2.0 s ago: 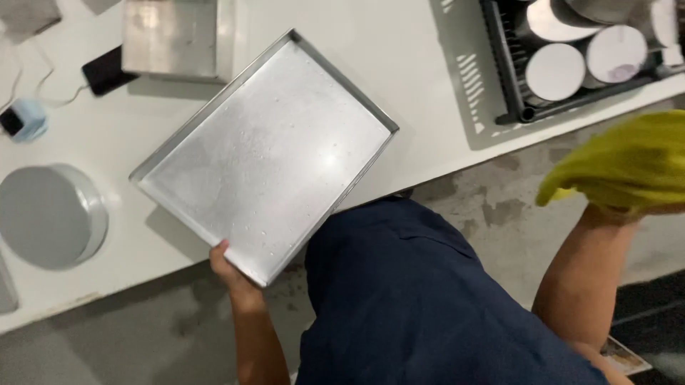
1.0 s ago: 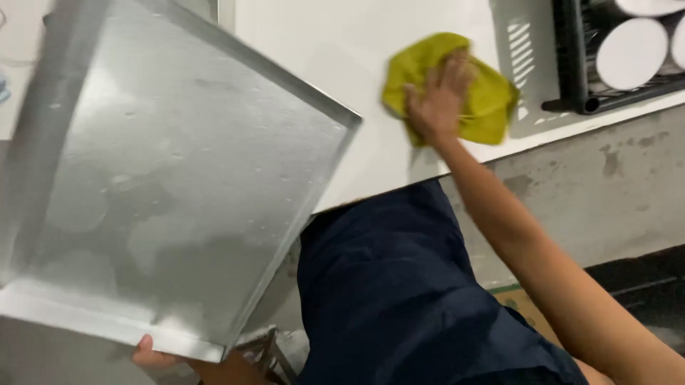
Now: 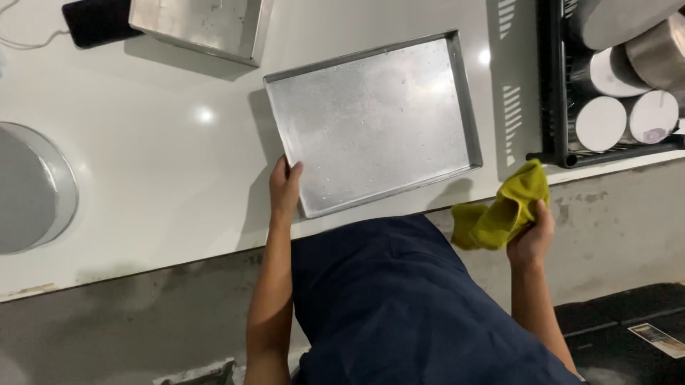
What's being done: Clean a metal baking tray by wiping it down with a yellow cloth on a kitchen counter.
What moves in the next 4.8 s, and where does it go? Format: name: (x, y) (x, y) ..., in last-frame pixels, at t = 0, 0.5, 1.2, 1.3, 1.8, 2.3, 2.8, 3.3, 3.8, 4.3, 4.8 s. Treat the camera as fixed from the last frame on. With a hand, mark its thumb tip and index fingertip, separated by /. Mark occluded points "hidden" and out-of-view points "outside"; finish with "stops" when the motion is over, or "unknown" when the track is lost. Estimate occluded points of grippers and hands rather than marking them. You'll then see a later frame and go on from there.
rectangular metal baking tray: (372, 124) (353, 116) stops
yellow cloth: (505, 209) (420, 149) (457, 186) (468, 188) (424, 164) (415, 145) (493, 149) (453, 206) (416, 195) (406, 145) (400, 115)
left hand: (300, 165)/(299, 151) (373, 128)/(382, 115) (479, 194)/(468, 162) (463, 177)/(469, 167) (432, 196)/(392, 174) (410, 187)/(484, 178) (490, 211)/(626, 203) (455, 194)/(450, 176) (375, 158)/(401, 172) (238, 207)/(243, 192) (227, 210)/(228, 193)
right hand: (544, 201)/(533, 185) (459, 196)/(480, 149) (458, 171)/(438, 155) (468, 183)/(448, 165) (450, 159)/(420, 138) (425, 149)/(420, 130) (497, 227)/(505, 209) (435, 184)/(448, 173) (384, 160)/(386, 118) (427, 130)/(432, 113) (417, 159)/(421, 156)

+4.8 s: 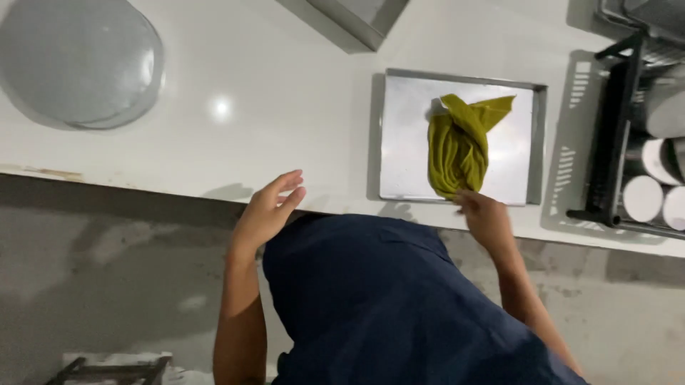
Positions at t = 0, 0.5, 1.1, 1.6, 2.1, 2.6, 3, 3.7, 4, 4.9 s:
rectangular metal baking tray: (461, 138) (461, 138) (448, 120) (455, 100) (425, 84) (421, 83) (418, 82) (427, 86) (433, 86) (436, 98)
yellow cloth: (460, 144) (440, 120) (422, 121) (460, 101) (437, 103) (387, 96) (340, 89) (358, 145) (395, 121) (374, 160)
left hand: (297, 179)/(294, 162) (378, 118)/(365, 99) (349, 128)/(344, 103) (338, 124)/(335, 102) (328, 121)/(324, 97) (327, 123)/(317, 100) (326, 122)/(316, 99) (330, 114)/(323, 97) (330, 115)/(324, 96) (337, 116)/(328, 95)
right hand: (463, 189)/(466, 187) (414, 139)/(431, 114) (414, 140)/(426, 115) (444, 91)/(465, 82) (438, 96)/(455, 81) unknown

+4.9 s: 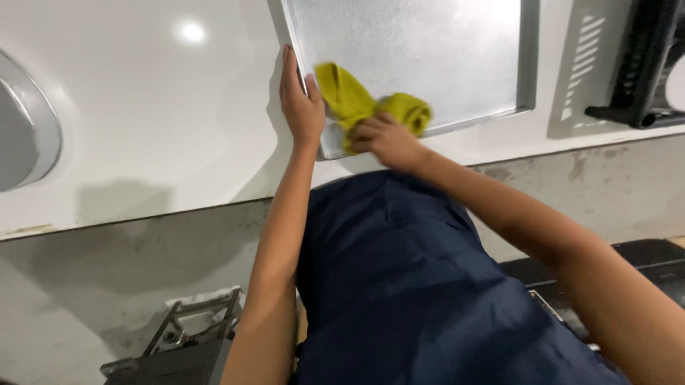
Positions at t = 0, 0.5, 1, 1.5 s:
yellow cloth: (372, 109) (459, 90) (406, 100) (484, 73)
right hand: (376, 147)/(362, 146) (440, 124)/(428, 127) (398, 139)/(409, 129) (474, 110)/(512, 83)

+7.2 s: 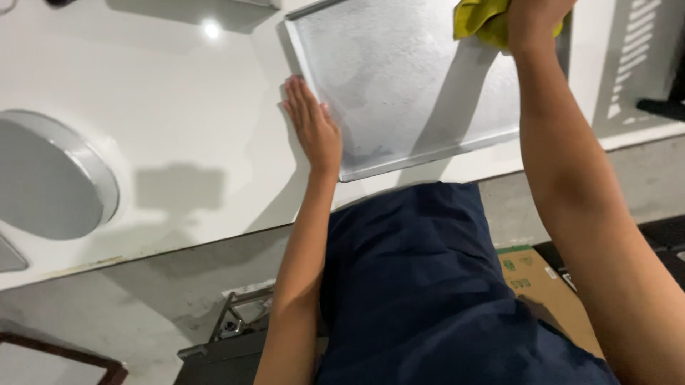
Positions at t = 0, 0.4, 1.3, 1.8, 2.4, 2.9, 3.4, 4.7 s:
rectangular metal baking tray: (433, 73) (434, 66) (438, 63) (440, 57) (436, 53) (440, 54) (439, 71) (425, 67)
yellow cloth: hidden (452, 28) (330, 59) (343, 54) (345, 53) (361, 73) (370, 78) (461, 93)
left hand: (320, 103)/(296, 80) (320, 102)/(298, 78) (319, 103)/(300, 75) (323, 100)/(302, 74) (323, 98)/(300, 73) (325, 94)/(302, 68) (314, 97)/(305, 72) (315, 86)/(292, 63)

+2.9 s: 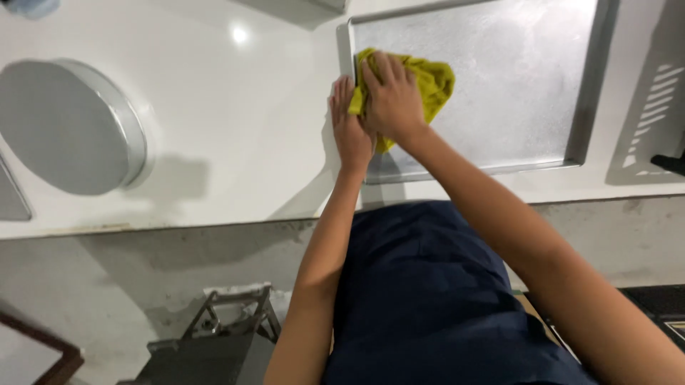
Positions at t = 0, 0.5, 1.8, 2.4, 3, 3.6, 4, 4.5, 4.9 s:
rectangular metal baking tray: (478, 88) (473, 103) (459, 98) (458, 90) (443, 101) (449, 103) (456, 100) (469, 101) (469, 106)
yellow cloth: (402, 92) (410, 98) (490, 126) (498, 128) (515, 126) (526, 128) (529, 128) (498, 103) (447, 107)
left hand: (365, 105)/(349, 78) (353, 107)/(350, 82) (358, 96)/(343, 72) (472, 168)/(489, 171) (545, 155)/(554, 129) (556, 159)/(558, 158) (562, 157)/(574, 148) (496, 114)/(492, 101) (384, 92)/(355, 70)
right hand: (373, 84)/(368, 65) (379, 99)/(366, 81) (475, 183)/(457, 171) (580, 148)/(581, 144) (570, 153)/(568, 151) (576, 151)/(574, 150) (579, 151)/(579, 151) (540, 137)/(567, 118) (438, 143)/(454, 106)

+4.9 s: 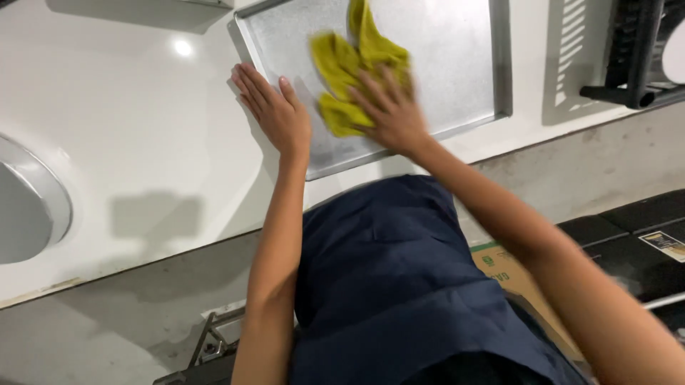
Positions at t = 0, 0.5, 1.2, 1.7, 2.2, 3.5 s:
rectangular metal baking tray: (380, 71) (378, 62) (382, 52) (383, 47) (386, 44) (390, 49)
yellow cloth: (362, 77) (357, 40) (362, 28) (446, 38) (367, 115) (372, 109)
left hand: (286, 78)/(248, 61) (276, 78)/(245, 59) (279, 75)/(246, 58) (280, 73)/(251, 56) (275, 68)/(249, 46) (271, 69)/(256, 52)
right hand: (366, 116)/(367, 74) (338, 51)/(363, 13) (344, 22)/(361, 14) (411, 73)/(415, 26) (374, 147)/(362, 122) (370, 138)/(367, 137)

